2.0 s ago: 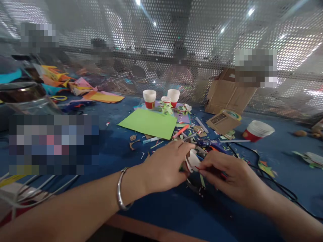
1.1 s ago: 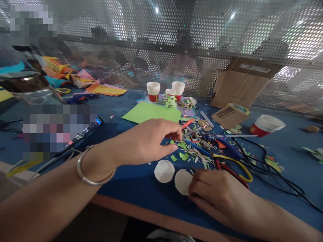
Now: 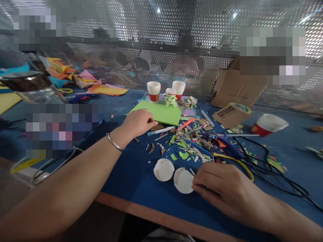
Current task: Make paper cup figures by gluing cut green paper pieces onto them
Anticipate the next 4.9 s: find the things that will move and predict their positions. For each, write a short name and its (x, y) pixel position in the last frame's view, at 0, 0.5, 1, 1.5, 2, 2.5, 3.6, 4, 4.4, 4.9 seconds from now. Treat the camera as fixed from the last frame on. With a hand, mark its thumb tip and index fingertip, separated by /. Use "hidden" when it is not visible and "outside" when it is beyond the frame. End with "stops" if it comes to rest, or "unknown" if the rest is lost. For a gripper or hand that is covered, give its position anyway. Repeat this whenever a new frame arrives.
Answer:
dark-handled pliers: (203, 178) (203, 178) (216, 178) (215, 152) (220, 153) (213, 147) (210, 148) (210, 148) (210, 147) (204, 169)
brown cardboard piece: (157, 126) (159, 116) (181, 126) (198, 136) (207, 138) (194, 131) (198, 139) (199, 139) (196, 134) (185, 122)
left hand: (157, 122)/(151, 125) (161, 121)/(157, 118) (181, 130)/(179, 129) (200, 138)/(196, 140) (211, 139)/(203, 141) (197, 133)/(195, 137) (202, 142)/(199, 146) (202, 142)/(200, 148) (198, 136)/(196, 139) (189, 125)/(184, 130)
right hand: (197, 185)/(197, 191) (208, 176)/(214, 178) (217, 180)/(222, 187) (210, 152)/(215, 163) (214, 139)/(210, 150) (215, 139)/(210, 154) (210, 144)/(209, 164) (208, 147)/(214, 167) (210, 144)/(215, 164) (198, 168)/(210, 178)

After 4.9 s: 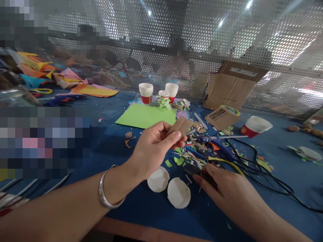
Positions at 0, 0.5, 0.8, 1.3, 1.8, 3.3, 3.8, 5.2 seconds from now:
red and yellow scissors: (222, 163) (220, 170) (220, 173) (239, 171) (229, 186) (221, 156) (215, 160) (217, 172)
dark-handled pliers: (199, 175) (203, 188) stops
brown cardboard piece: (180, 128) (183, 131) (183, 131) (182, 133) (184, 136) (186, 138) (186, 133) (193, 147)
left hand: (184, 131)/(179, 136) (187, 134)/(181, 139) (187, 135)/(181, 139) (184, 137)/(182, 140) (186, 139)/(186, 142) (190, 139)/(189, 142) (191, 135)/(188, 140) (199, 150)/(195, 156)
right hand: (194, 175)/(206, 184) (217, 174)/(218, 171) (225, 174)/(222, 172) (228, 184)/(227, 163) (239, 180)/(211, 174) (210, 153)/(199, 155) (200, 164)/(196, 160) (196, 171)/(213, 186)

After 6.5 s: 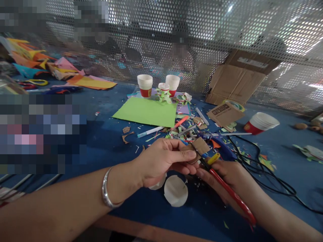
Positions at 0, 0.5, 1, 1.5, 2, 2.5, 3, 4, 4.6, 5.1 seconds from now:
red and yellow scissors: (215, 173) (215, 174) (215, 175) (214, 169) (223, 160) (224, 164) (223, 171) (221, 177) (221, 180) (220, 181)
brown cardboard piece: (192, 150) (192, 152) (193, 155) (189, 152) (194, 153) (200, 154) (195, 157) (173, 185) (180, 181) (178, 185)
left hand: (203, 153)/(193, 161) (208, 156)/(192, 162) (207, 159)/(193, 164) (207, 156)/(193, 160) (200, 157)/(197, 166) (204, 159)/(196, 156) (200, 166)/(196, 160) (172, 199)/(180, 186) (190, 199)/(185, 185) (178, 187)/(180, 180)
right hand: (195, 169)/(213, 188) (194, 168)/(210, 185) (194, 167)/(202, 179) (194, 165)/(207, 177) (198, 159)/(204, 166) (199, 162)/(201, 163) (198, 171)/(200, 169) (198, 174)/(202, 174) (198, 178)/(204, 177) (200, 175)/(203, 176)

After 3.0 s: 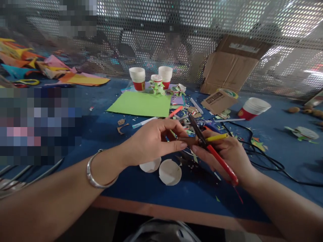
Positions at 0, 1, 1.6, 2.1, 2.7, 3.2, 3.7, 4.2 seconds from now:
red and yellow scissors: (212, 149) (210, 155) (210, 158) (210, 159) (210, 159) (216, 143) (216, 144) (212, 150)
brown cardboard piece: (187, 141) (167, 168) (174, 165) (172, 169) (172, 166) stops
small cardboard offcut: hidden (184, 142) (184, 142) (184, 142) (184, 142) (184, 142) (184, 142) (164, 143)
left hand: (189, 145)/(186, 142) (165, 179)/(173, 168) (182, 177)/(177, 166) (171, 168)/(173, 163) (168, 167)/(181, 163) (177, 144)/(180, 138) (182, 145)/(187, 136) (163, 136)/(166, 134)
right hand: (189, 152)/(191, 150) (189, 155)/(193, 155) (189, 158)/(195, 158) (191, 156)/(195, 157) (192, 158)/(197, 157) (198, 142)/(201, 141) (199, 141)/(201, 142) (196, 148)/(206, 151)

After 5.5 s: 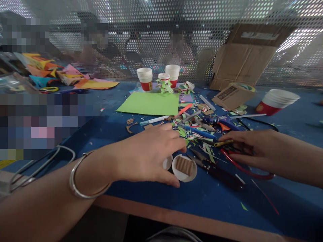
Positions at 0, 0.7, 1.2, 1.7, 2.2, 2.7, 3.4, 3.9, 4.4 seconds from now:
green paper sheet: (150, 104) (150, 104) (150, 104) (142, 100) (194, 124) (193, 166) (194, 175) (196, 164) (197, 162)
left hand: (181, 185)/(181, 158) (188, 176)/(189, 166) (172, 118)/(174, 114) (168, 108)/(171, 109) (147, 154)/(158, 153) (139, 202)/(148, 218) (151, 216)/(166, 215) (158, 202)/(163, 209) (161, 190)/(154, 198)

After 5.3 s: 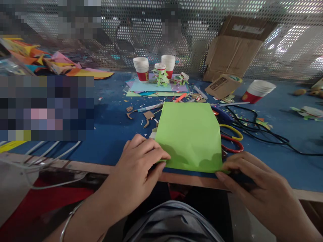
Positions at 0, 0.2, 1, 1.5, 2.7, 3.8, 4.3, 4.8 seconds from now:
left hand: (163, 161)/(169, 162) (177, 168)/(179, 167) (179, 163)/(174, 170) (169, 163)/(165, 168) (159, 159)/(166, 158) (160, 169)/(183, 171) (164, 178)/(181, 172) (126, 175)/(153, 164)
right hand: (219, 173)/(224, 174) (219, 173)/(220, 177) (215, 171)/(223, 179) (216, 171)/(224, 178) (216, 170)/(224, 178) (220, 173)/(220, 173) (224, 186)/(203, 176) (244, 187)/(224, 176)

